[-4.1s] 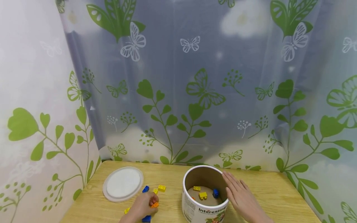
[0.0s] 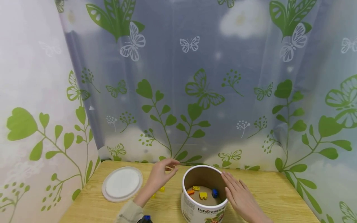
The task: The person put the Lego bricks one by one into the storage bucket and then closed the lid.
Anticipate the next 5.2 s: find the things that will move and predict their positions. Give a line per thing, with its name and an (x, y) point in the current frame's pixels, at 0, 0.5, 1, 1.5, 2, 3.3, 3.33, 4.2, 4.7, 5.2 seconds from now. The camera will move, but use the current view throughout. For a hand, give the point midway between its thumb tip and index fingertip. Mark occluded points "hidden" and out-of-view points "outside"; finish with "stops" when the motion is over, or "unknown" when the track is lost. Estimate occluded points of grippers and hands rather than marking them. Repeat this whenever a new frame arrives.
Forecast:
square blue Lego brick: (147, 218) (147, 218) (147, 218) (147, 218) (146, 218) (158, 180) (160, 180) (184, 170) (197, 174) (200, 180)
left hand: (179, 163) (167, 169) (160, 187) (156, 206) (152, 214) (165, 176) (165, 176) (188, 167) (200, 172) (202, 177)

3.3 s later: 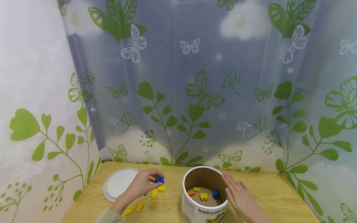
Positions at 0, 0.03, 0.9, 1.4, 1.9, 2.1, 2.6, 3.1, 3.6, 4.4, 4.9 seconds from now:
square blue Lego brick: (159, 181) (160, 180) (185, 170) (197, 175) (200, 181) (200, 181) (193, 196) stops
left hand: (165, 177) (166, 176) (188, 168) (200, 173) (203, 178) (203, 178) (196, 167) (175, 163) (155, 170) (138, 202) (134, 207)

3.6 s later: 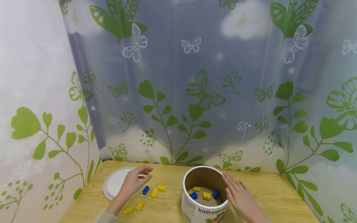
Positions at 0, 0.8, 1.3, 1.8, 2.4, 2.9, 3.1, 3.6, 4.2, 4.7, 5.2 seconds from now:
yellow Lego brick: (129, 210) (129, 210) (129, 210) (134, 196) (147, 184) (164, 176) (172, 173) (193, 171) (204, 180) (207, 193) (207, 193)
left hand: (155, 169) (138, 201) (135, 206) (140, 192) (153, 181) (169, 172) (176, 170) (195, 169) (206, 177) (206, 180) (196, 166)

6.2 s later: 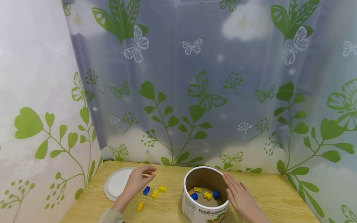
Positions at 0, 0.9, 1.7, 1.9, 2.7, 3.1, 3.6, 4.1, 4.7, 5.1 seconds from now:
yellow Lego brick: (141, 206) (141, 204) (143, 199) (147, 192) (168, 173) (181, 171) (198, 176) (204, 183) (200, 199) (200, 199)
left hand: (158, 169) (145, 199) (147, 195) (151, 189) (172, 170) (183, 169) (199, 173) (205, 180) (206, 176) (201, 168)

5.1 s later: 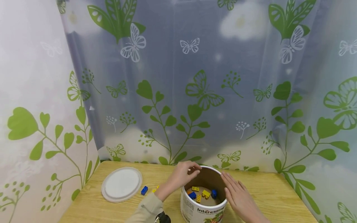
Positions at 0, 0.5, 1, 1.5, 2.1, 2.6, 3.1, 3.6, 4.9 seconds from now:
narrow blue Lego brick: (144, 190) (144, 190) (144, 190) (144, 190) (145, 190) (149, 184) (160, 176) (176, 170) (206, 186)
left hand: (199, 167) (176, 159) (161, 165) (151, 180) (149, 186) (153, 180) (165, 173) (179, 167) (207, 182)

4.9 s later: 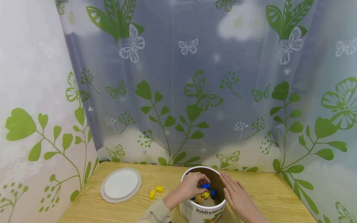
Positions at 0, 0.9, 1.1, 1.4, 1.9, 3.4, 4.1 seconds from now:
narrow blue Lego brick: (205, 186) (213, 204) stops
yellow Lego brick: (152, 194) (152, 194) (152, 194) (152, 194) (152, 194) (156, 180) (173, 172)
left hand: (206, 182) (190, 166) (180, 165) (167, 169) (159, 182) (159, 176) (176, 168)

